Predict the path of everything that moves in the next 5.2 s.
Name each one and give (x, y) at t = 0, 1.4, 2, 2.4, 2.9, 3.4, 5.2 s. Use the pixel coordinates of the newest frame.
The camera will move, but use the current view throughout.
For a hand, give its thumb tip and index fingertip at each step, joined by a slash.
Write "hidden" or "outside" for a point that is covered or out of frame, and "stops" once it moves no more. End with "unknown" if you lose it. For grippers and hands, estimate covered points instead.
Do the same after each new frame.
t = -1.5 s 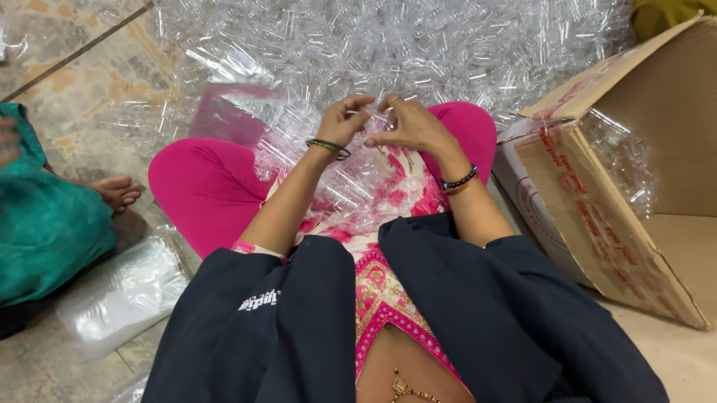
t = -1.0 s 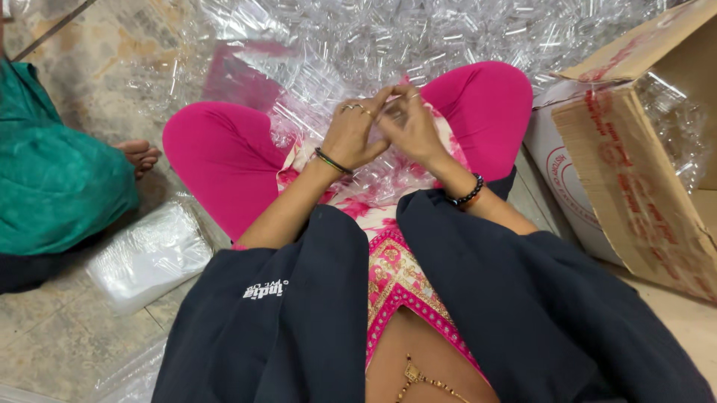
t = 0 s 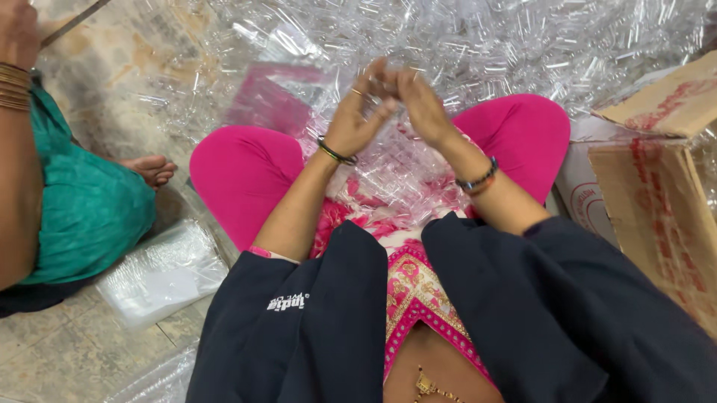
stack of clear plastic cups: (383, 98) (371, 116) (412, 141) (404, 143) (393, 142) (383, 122) (386, 130)
left hand: (388, 101)/(373, 53) (377, 108)/(374, 83) (407, 127)/(419, 133) (399, 136)/(407, 118) (408, 152)/(398, 113) (390, 129)/(373, 88) (388, 147)/(372, 105)
right hand: (402, 72)/(388, 71) (467, 9)/(478, 8) (444, 118)/(429, 118) (431, 124)/(423, 116) (459, 104)/(469, 82) (460, 57)/(469, 17) (481, 43)/(495, 26)

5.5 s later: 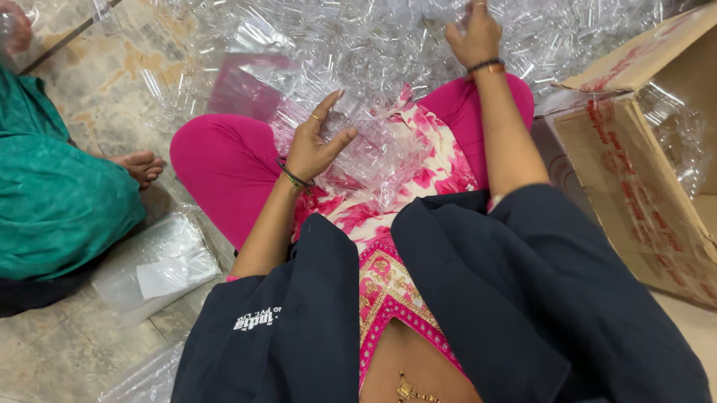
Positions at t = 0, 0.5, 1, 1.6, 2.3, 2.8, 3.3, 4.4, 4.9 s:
stack of clear plastic cups: (352, 114) (370, 131) (324, 107) (341, 109) (344, 124) (356, 102) (385, 104) (399, 99) (446, 93)
left hand: (356, 132)/(339, 89) (367, 166)/(363, 118) (322, 130)/(296, 89) (328, 125)/(303, 83) (337, 174)/(316, 127) (294, 143)/(308, 134) (322, 138)/(336, 142) (362, 141)/(355, 118) (442, 141)/(413, 86)
right hand: (441, 18)/outside (401, 107)/(387, 87) (421, 32)/(421, 12) (397, 94)/(402, 75) (375, 91)/(385, 71) (410, 67)/(413, 38) (411, 90)/(458, 42) (400, 125)/(463, 63) (426, 130)/(452, 92)

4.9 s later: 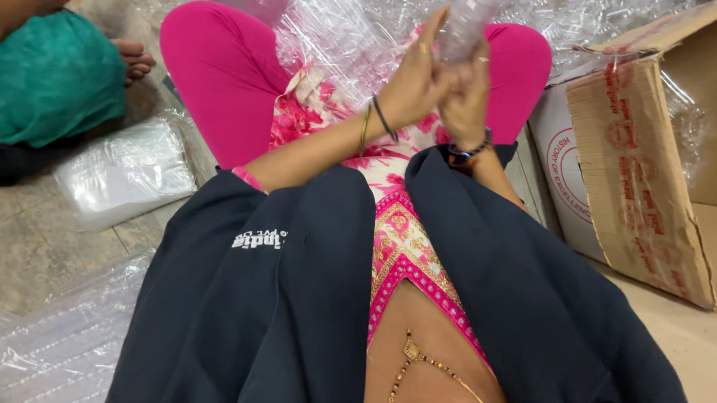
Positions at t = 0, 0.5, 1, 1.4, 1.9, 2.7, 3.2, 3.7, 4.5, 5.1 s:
stack of clear plastic cups: (465, 25) (462, 104) (447, 97) (391, 68) (366, 64) hidden hidden hidden hidden hidden
stack of clear plastic cups: hidden hidden hidden hidden hidden hidden hidden outside (387, 46) (358, 22)
left hand: (450, 80)/(433, 11) (375, 73)/(375, 71) (378, 93)/(397, 53) (416, 142)/(461, 125) (378, 151)/(423, 136) (393, 8)/outside (420, 9)/outside outside (399, 66)/(389, 10) (372, 34)/outside
right hand: (436, 64)/(471, 25) (503, 136)/(518, 106) (501, 133)/(513, 101) (401, 131)/(404, 110) (381, 159)/(366, 133) (413, 28)/outside (416, 11)/outside outside (417, 86)/(436, 64) outside

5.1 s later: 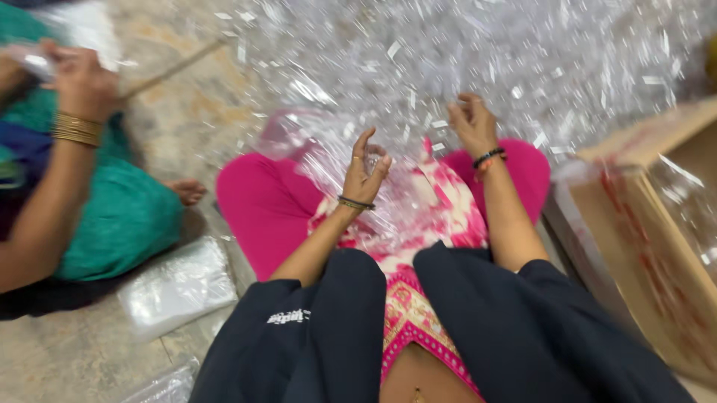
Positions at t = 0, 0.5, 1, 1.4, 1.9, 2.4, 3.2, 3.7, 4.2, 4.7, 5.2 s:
stack of clear plastic cups: (376, 151) (364, 145) (364, 143) (413, 146) (376, 110) (385, 89) (319, 90) (362, 101) (337, 168) (345, 171) (393, 90)
left hand: (390, 159)/(369, 127) (372, 151)/(367, 132) (375, 149)/(369, 127) (402, 172)/(396, 124) (375, 133)/(362, 97) (383, 118)/(372, 77) (324, 102)/(299, 76) (353, 128)/(337, 95) (375, 153)/(374, 115) (320, 217)/(301, 185) (341, 98)/(346, 102)
right hand: (448, 103)/(458, 89) (428, 33)/outside (444, 35)/(439, 1) (456, 152)/(449, 135) (436, 48)/(441, 23) (437, 51)/(430, 57) (409, 13)/outside (429, 41)/(431, 47) (382, 141)/(380, 141) (376, 144)/(379, 138) (447, 50)/(447, 49)

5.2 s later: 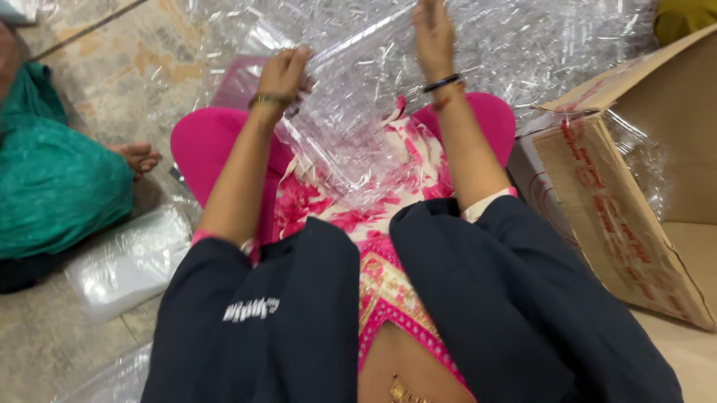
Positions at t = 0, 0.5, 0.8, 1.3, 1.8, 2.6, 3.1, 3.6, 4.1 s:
clear plastic bag of stacked cups: (338, 146) (338, 146) (338, 146) (338, 146) (338, 146) (338, 146) (340, 143) (359, 124) (393, 130)
stack of clear plastic cups: (361, 39) (400, 48) (400, 63) (416, 81) (422, 81) (490, 44) (474, 129) (447, 166) (419, 123)
left hand: (305, 47)/(311, 54) (339, 70)/(336, 62) (333, 66)/(342, 86) (337, 78)/(354, 107) (345, 83)/(363, 107) (443, 122)/(437, 79) (398, 184)/(393, 183) (457, 126)/(463, 112) (529, 165)/(534, 156)
right hand: outside (462, 28)/(473, 6) (468, 47)/(489, 14) (446, 71)/(501, 34) (429, 89)/(512, 52) (417, 134)/(452, 93) (473, 169)/(496, 142) (487, 221)/(492, 188) (474, 151)/(465, 140)

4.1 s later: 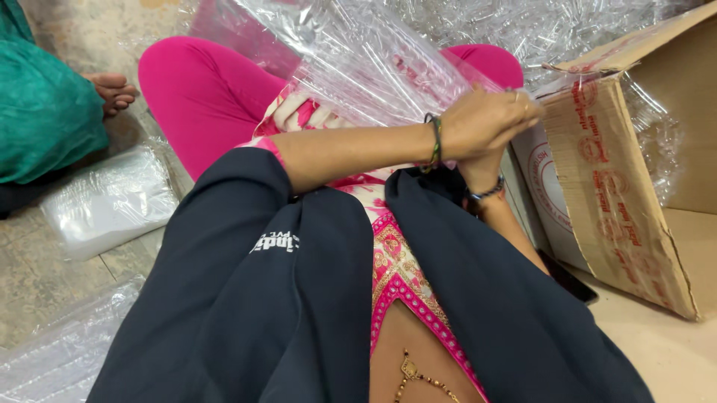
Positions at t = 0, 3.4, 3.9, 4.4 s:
clear plastic bag of stacked cups: (387, 73) (342, 31) (363, 168) (391, 127)
left hand: (528, 125)/(536, 116) outside (287, 130)/(265, 122) (368, 123)/(379, 69)
right hand: (474, 108)/(466, 96) outside (456, 106)/(455, 115) (423, 92)/(417, 92)

